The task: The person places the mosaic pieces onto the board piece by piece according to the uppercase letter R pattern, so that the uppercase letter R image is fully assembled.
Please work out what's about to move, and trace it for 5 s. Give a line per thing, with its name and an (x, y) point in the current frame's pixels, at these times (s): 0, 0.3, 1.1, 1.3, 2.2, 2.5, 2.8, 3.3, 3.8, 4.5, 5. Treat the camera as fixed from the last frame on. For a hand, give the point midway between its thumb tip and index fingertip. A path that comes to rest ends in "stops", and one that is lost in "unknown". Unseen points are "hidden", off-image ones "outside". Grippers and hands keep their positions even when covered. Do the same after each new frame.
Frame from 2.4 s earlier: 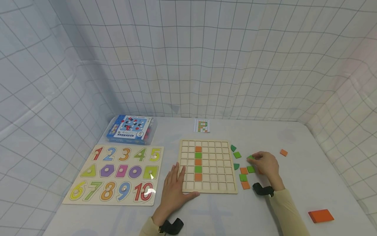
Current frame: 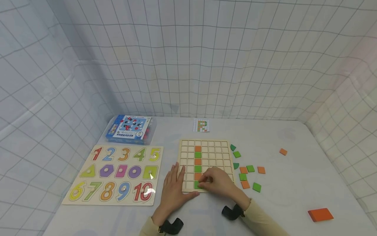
light green square tile: (237, 154) (237, 154) (237, 154) (237, 154) (237, 154) (238, 153) (237, 150) (214, 145) (204, 148) stops
right hand: (193, 183) (206, 165) (232, 146) (232, 149) (232, 154) (233, 154) (231, 151) (209, 146) (199, 147) (199, 148) (205, 145)

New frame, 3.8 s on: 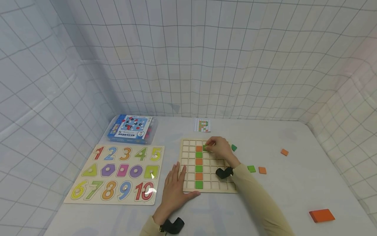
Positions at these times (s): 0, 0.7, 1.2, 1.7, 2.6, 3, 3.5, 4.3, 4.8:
orange square tile: (285, 152) (285, 152) (285, 152) (285, 152) (284, 152) (284, 152) (270, 148) (250, 141) (221, 144)
right hand: (200, 147) (200, 148) (206, 145) (243, 133) (274, 149) (276, 152) (277, 151) (243, 142) (214, 144)

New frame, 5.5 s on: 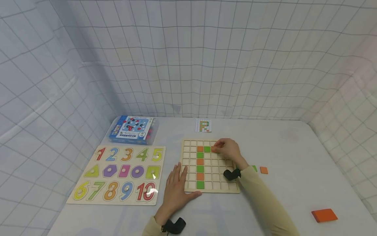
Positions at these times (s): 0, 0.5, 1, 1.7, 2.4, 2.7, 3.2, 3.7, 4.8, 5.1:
dark green quarter-circle tile: hidden hidden hidden hidden (235, 146) (236, 146) (237, 148) (240, 151) (220, 148) (219, 148)
right hand: (207, 148) (207, 148) (207, 148) (220, 141) (228, 146) (228, 147) (231, 149) (235, 152) (214, 148) (214, 149)

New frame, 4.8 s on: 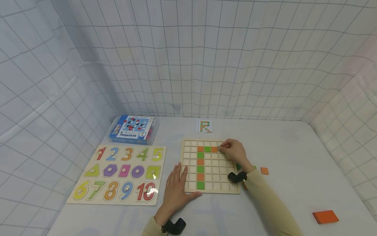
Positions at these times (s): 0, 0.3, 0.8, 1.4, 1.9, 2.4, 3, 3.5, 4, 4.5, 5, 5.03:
light green square tile: (253, 168) (253, 168) (253, 168) (253, 168) (253, 168) (253, 168) (253, 168) (253, 168) (254, 169) (250, 162) (226, 155) (225, 155)
right hand: (214, 148) (214, 149) (215, 150) (216, 150) (233, 148) (245, 156) (245, 165) (245, 170) (246, 170) (242, 164) (221, 156) (220, 156)

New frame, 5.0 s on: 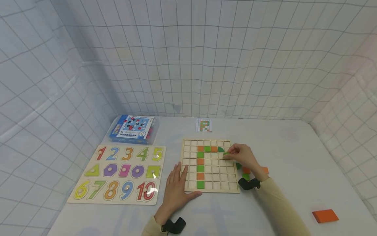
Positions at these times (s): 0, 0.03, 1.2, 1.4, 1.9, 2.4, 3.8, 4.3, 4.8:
dark green quarter-circle tile: (239, 166) (239, 166) (239, 166) (239, 166) (239, 166) (239, 166) (239, 165) (238, 162) (224, 162)
right hand: (220, 156) (220, 155) (217, 155) (217, 156) (216, 157) (222, 153) (232, 167) (233, 163) (218, 162)

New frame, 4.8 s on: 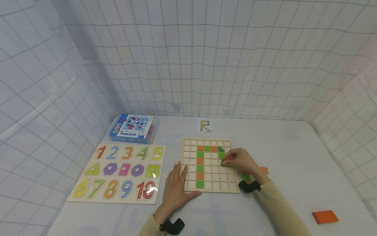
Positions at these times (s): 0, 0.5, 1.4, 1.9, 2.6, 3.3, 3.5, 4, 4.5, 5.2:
orange square tile: (265, 170) (265, 170) (265, 170) (265, 170) hidden hidden (263, 170) (264, 171) (256, 166) (217, 159)
right hand: (218, 162) (215, 162) (215, 162) (215, 159) (246, 153) (254, 164) (255, 167) (256, 171) (248, 167) (210, 161)

